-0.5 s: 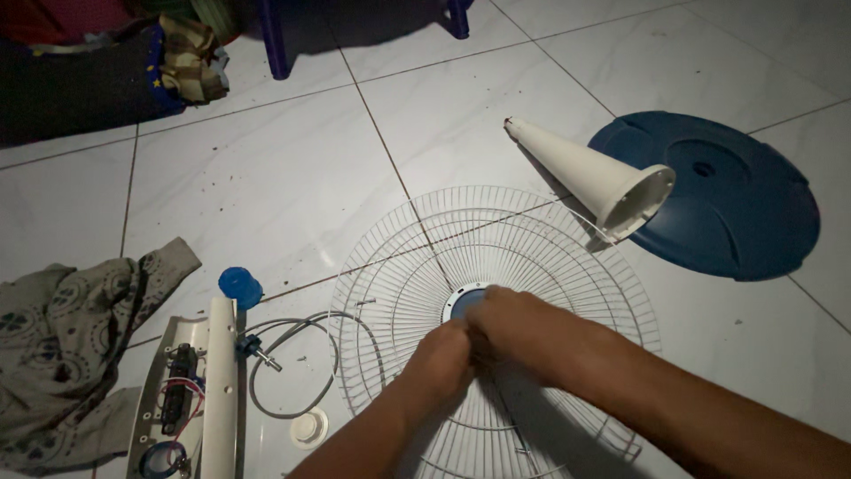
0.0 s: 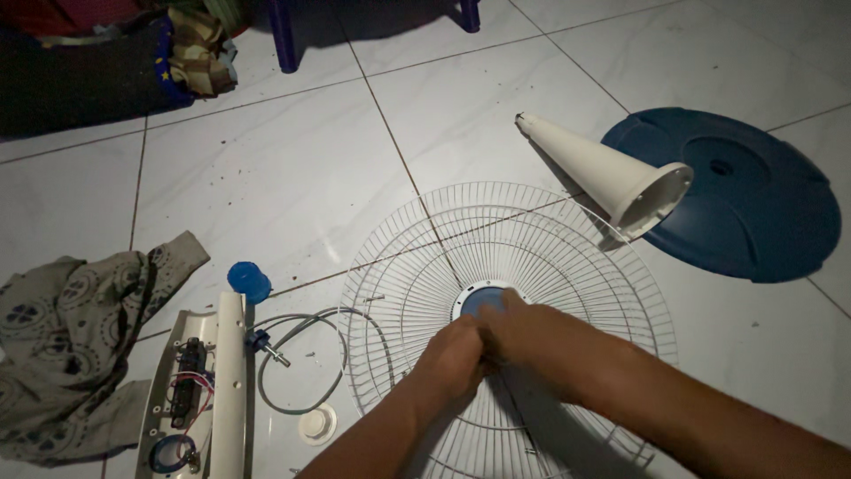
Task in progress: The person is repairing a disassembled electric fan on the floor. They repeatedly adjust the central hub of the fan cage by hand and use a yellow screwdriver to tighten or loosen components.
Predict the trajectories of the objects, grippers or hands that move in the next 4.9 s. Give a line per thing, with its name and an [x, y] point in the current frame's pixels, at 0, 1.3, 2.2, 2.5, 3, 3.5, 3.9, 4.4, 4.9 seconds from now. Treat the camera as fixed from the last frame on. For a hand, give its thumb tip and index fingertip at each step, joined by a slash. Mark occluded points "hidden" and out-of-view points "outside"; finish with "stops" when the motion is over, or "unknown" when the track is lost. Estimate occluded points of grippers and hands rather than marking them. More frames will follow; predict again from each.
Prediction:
white wire fan cage with blue hub: [493, 322] [490, 322] [492, 321] [489, 318] [487, 319] [496, 346] [492, 348] [490, 336] [487, 329]
yellow screwdriver: hidden hidden [560, 289] [571, 291] [549, 305] [554, 316] [544, 323] [537, 309] [496, 372]
left hand: [493, 357]/[492, 354] [493, 364]/[510, 360] [497, 368]/[500, 353] [500, 362]/[496, 353] [490, 365]/[486, 352] [456, 342]/[451, 337] [453, 331]/[452, 326] [465, 327]/[462, 329] [432, 312]/[435, 322]
right hand: [510, 354]/[509, 339] [511, 342]/[538, 342] [574, 273]/[576, 314] [588, 283]/[569, 311] [535, 313]/[554, 324] [544, 325]/[559, 332] [535, 333]/[550, 336] [527, 317]/[538, 324] [485, 388]/[487, 375]

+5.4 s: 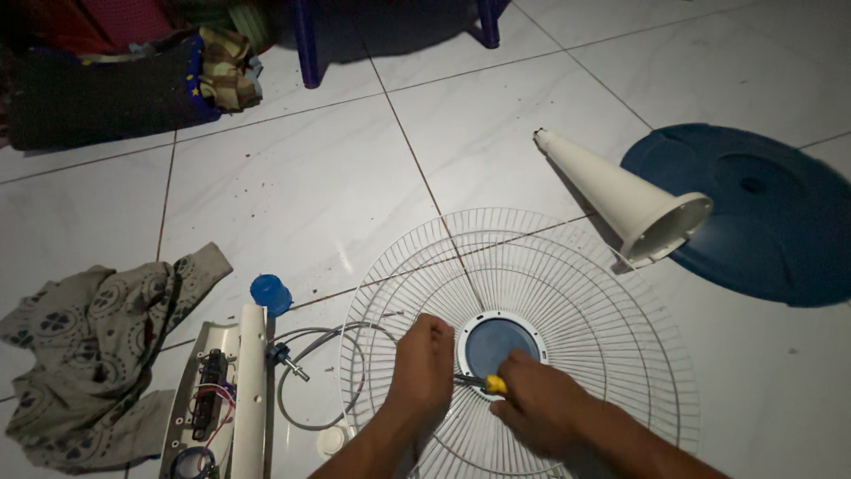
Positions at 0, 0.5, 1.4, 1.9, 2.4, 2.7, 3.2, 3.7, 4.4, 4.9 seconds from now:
yellow screwdriver: [493, 385] [506, 386] [509, 406] [516, 418] [510, 409] [510, 405] [504, 399] [498, 393] [498, 394] [531, 387]
left hand: [447, 328]/[447, 335] [446, 316]/[450, 320] [478, 346]/[460, 344] [484, 372]/[473, 347] [485, 371]/[463, 347] [486, 375]/[465, 352] [484, 374]/[462, 353] [485, 372]/[465, 354] [487, 369]/[464, 348] [479, 364]/[483, 353]
right hand: [496, 409]/[507, 392] [506, 413]/[515, 392] [498, 445]/[504, 404] [504, 456]/[506, 410] [504, 427]/[506, 401] [499, 425]/[505, 406] [494, 420]/[503, 404] [490, 414]/[500, 399] [489, 413]/[498, 396] [526, 411]/[516, 390]

